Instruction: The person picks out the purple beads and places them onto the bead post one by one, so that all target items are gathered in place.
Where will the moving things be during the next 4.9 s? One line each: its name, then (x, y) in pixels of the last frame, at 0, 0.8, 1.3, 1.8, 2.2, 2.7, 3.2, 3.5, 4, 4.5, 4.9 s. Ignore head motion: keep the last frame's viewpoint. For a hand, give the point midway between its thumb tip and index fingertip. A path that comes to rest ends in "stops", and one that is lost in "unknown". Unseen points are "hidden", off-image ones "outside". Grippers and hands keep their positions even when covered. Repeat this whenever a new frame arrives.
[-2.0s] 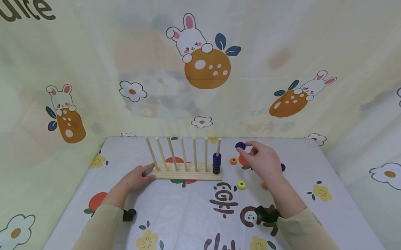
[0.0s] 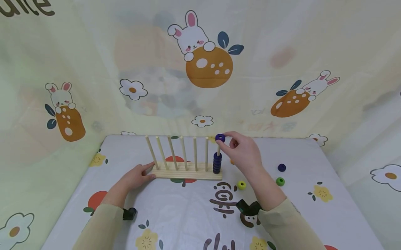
purple bead: (220, 138) (218, 152) stops
right hand: (226, 139) (227, 140) (232, 142) (245, 148) (256, 154) (270, 159) (279, 163) (283, 163) (285, 166) stops

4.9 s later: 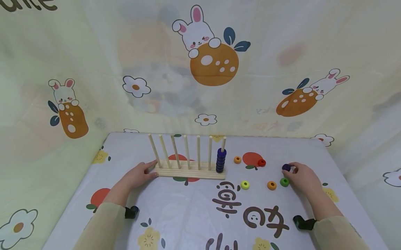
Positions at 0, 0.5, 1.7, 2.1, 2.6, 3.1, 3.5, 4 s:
purple bead: (286, 167) (287, 166) (276, 157) (269, 155) (262, 151) (257, 147) (251, 143) (240, 136)
right hand: (290, 168) (290, 166) (279, 158) (273, 155) (266, 152) (261, 147) (255, 142) (244, 136)

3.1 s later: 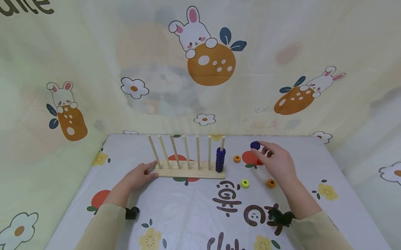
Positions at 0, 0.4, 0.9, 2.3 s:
purple bead: (255, 146) (250, 141) (238, 135) (223, 137)
right hand: (259, 146) (254, 141) (242, 135) (228, 138)

